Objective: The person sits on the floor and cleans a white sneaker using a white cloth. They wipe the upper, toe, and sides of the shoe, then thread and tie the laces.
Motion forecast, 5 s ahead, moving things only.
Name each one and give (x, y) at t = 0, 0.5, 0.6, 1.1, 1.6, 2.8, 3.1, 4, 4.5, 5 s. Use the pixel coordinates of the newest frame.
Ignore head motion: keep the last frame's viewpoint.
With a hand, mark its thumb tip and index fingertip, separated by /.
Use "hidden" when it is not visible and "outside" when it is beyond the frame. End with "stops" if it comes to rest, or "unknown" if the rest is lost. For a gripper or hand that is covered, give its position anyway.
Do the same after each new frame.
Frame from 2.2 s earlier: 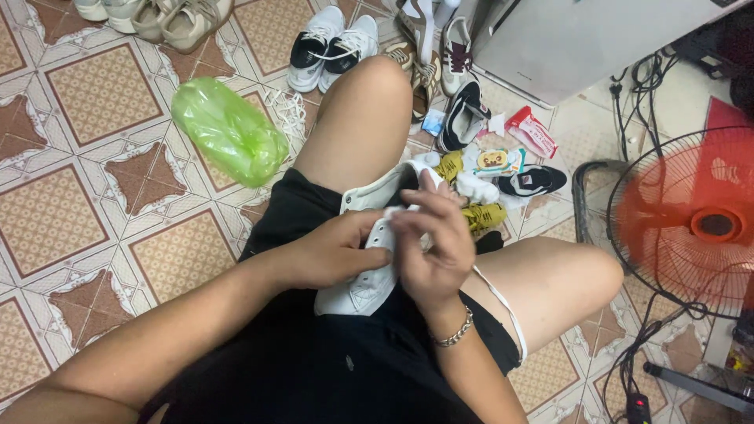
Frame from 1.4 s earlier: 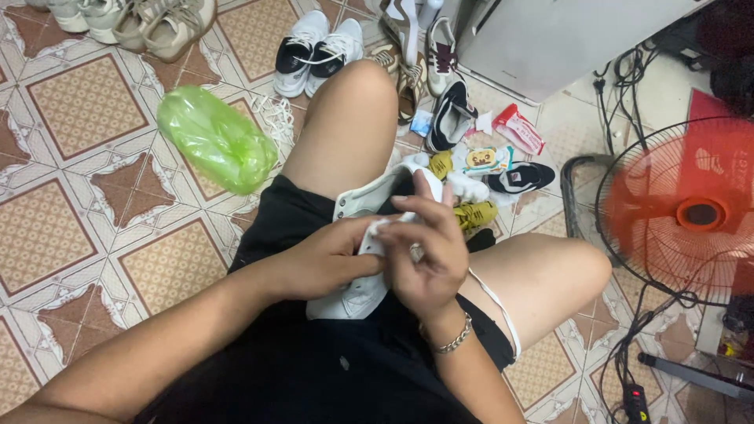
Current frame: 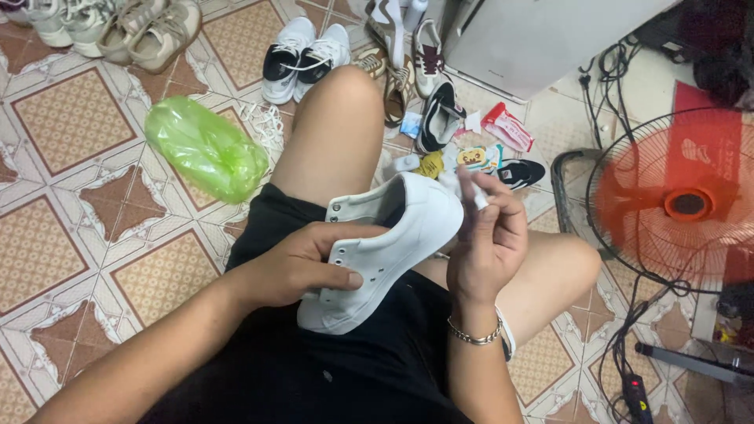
white sneaker: (383, 250) (380, 257) (378, 256) (403, 243) (386, 176) (392, 219) (388, 203) (363, 203) (397, 214) (412, 211)
small white cloth: (479, 199) (443, 197) (405, 229) (475, 203) (437, 222) (427, 221) (420, 218) (402, 210) (432, 227) (446, 212)
left hand: (361, 280)/(393, 234) (394, 255)/(411, 201) (392, 250)/(406, 196) (404, 255)/(425, 200) (391, 251)/(401, 152) (399, 271)/(376, 135) (405, 271)/(394, 142) (369, 285)/(362, 175) (408, 258)/(434, 156) (425, 245)/(445, 148)
right hand: (485, 205)/(479, 200) (462, 198)/(457, 196) (438, 214)/(435, 213) (471, 213)/(468, 209) (439, 227)/(435, 221) (434, 224)/(433, 220) (414, 232)/(413, 228) (409, 216)/(406, 211) (447, 222)/(442, 221) (446, 218)/(445, 216)

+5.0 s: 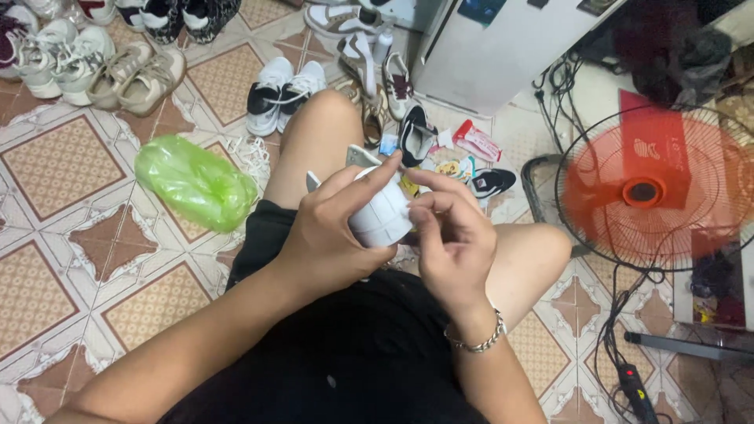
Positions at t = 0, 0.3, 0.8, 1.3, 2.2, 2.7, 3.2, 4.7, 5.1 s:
white sneaker: (377, 208) (389, 199) (432, 204) (440, 219) (457, 216) (462, 218) (461, 222) (500, 249) (500, 256)
small white cloth: (408, 207) (424, 204) (492, 222) hidden hidden hidden hidden hidden hidden
left hand: (393, 240)/(398, 149) (408, 229)/(414, 144) (394, 228)/(381, 159) (400, 253)/(406, 217) (439, 251)/(439, 216) (441, 254)/(442, 220) (440, 258)/(439, 226) (473, 302)/(505, 268) (493, 306)/(518, 269)
right hand: (409, 213)/(408, 211) (423, 206)/(421, 206) (495, 219)/(488, 222) (475, 238)/(477, 240) (483, 240)/(485, 244) (474, 245)/(476, 247) (474, 249)/(476, 252) (493, 312)/(497, 312) (507, 322)/(509, 323)

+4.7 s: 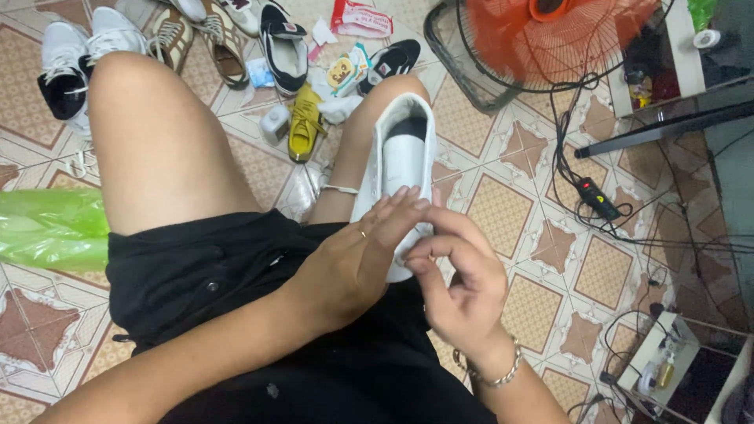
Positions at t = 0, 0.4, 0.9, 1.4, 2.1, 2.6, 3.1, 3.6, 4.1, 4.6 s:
white sneaker: (398, 174) (401, 183) (447, 173) (448, 170) (438, 170) (432, 166) (434, 169) (431, 166) (426, 170) (431, 176)
small white cloth: hidden hidden (477, 250) (508, 237) (510, 229) (472, 239) (509, 228) stops
left hand: (397, 244)/(409, 200) (418, 238)/(423, 195) (494, 247)/(512, 171) (484, 232)/(512, 161) (468, 226)/(501, 187) (471, 222)/(497, 185) (467, 218)/(499, 182) (461, 232)/(495, 180) (454, 236)/(486, 182) (451, 237)/(490, 183)
right hand: (421, 243)/(424, 242) (439, 245)/(441, 246) (500, 239)/(497, 239) (508, 239)/(503, 238) (509, 231)/(510, 233) (505, 233)/(502, 233) (510, 227)/(509, 226) (485, 233)/(486, 230) (493, 236)/(492, 233) (507, 233)/(506, 231)

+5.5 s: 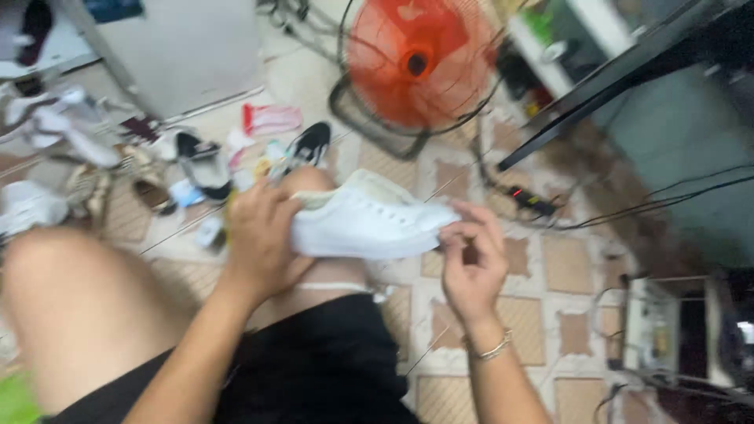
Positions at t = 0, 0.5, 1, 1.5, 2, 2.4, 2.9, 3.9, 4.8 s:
white sneaker: (365, 223) (299, 274) (304, 264) (300, 267) (301, 269) (289, 269) (290, 259) (304, 260) (317, 261)
left hand: (318, 247)/(302, 194) (298, 310)/(259, 277) (304, 295)/(264, 265) (301, 301)/(268, 271) (293, 306)/(267, 274) (279, 307)/(246, 270) (288, 294)/(248, 266) (308, 309)/(263, 259) (323, 320)/(283, 269)
right hand: (449, 227)/(448, 228) (366, 250)/(364, 253) (337, 260)/(338, 263) (357, 241)/(357, 245) (357, 246)/(357, 246) (374, 227)/(369, 231) (352, 239)/(350, 239) (330, 273)/(328, 277) (319, 304)/(314, 308)

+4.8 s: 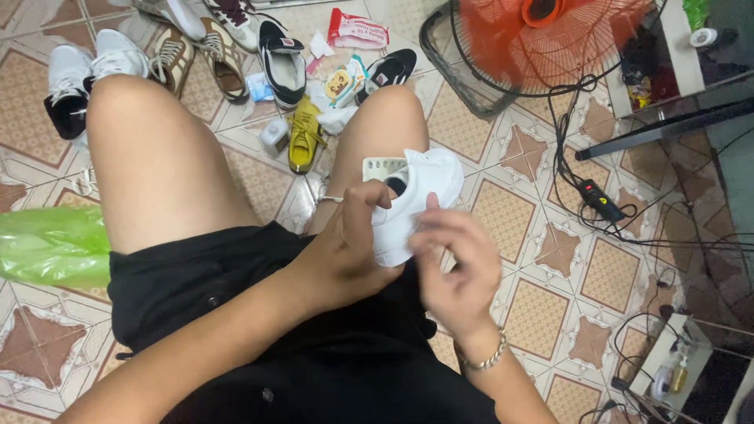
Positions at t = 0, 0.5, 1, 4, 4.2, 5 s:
white sneaker: (412, 203) (306, 134) (158, 207) hidden (250, 225) (148, 212)
small white cloth: hidden (482, 174) hidden hidden hidden (448, 46)
white shoelace: (330, 199) (330, 199) (324, 199) (288, 277) stops
left hand: (398, 262)/(382, 200) (317, 261)/(324, 254) (214, 317)/(228, 273) unknown
right hand: (405, 245)/(402, 248) (485, 185)/(490, 177) (364, 203)/(363, 196) (447, 205)/(453, 208) (427, 217)/(434, 219) (466, 48)/(479, 34)

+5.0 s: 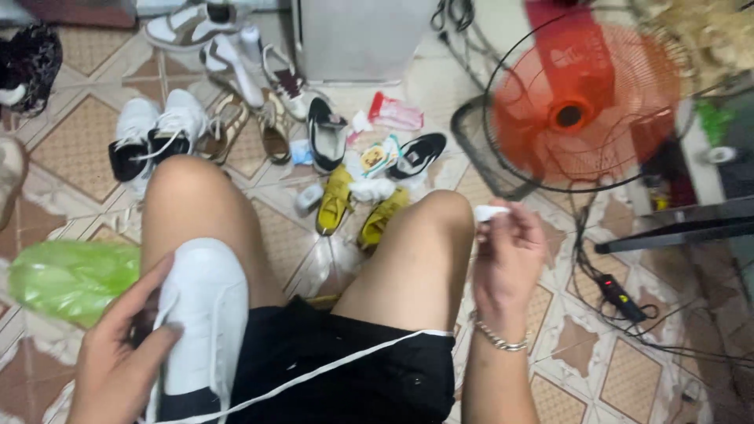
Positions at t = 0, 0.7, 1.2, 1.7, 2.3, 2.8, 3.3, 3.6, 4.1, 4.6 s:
white sneaker: (200, 330) (157, 386) (166, 384) (177, 372) (224, 355) (226, 353) (232, 350) stops
small white cloth: (489, 213) (294, 277) (220, 274) (216, 288) (240, 289) (223, 302) (235, 301) (235, 298) (235, 292) (235, 286)
left hand: (185, 330)/(178, 263) outside outside (105, 403)/(185, 340) (237, 367)/(253, 338) (254, 374)/(258, 354) (261, 376)/(261, 352) (258, 376)/(258, 356) (250, 382)/(255, 345) (233, 389)/(248, 339)
right hand: (505, 219)/(517, 208) (298, 276)/(293, 256) (220, 277)/(219, 263) (219, 299)/(215, 280) (249, 292)/(245, 273) (228, 299)/(226, 289) (234, 298)/(234, 292) (241, 300)/(238, 296) (236, 297)/(232, 293) (234, 288)/(230, 287)

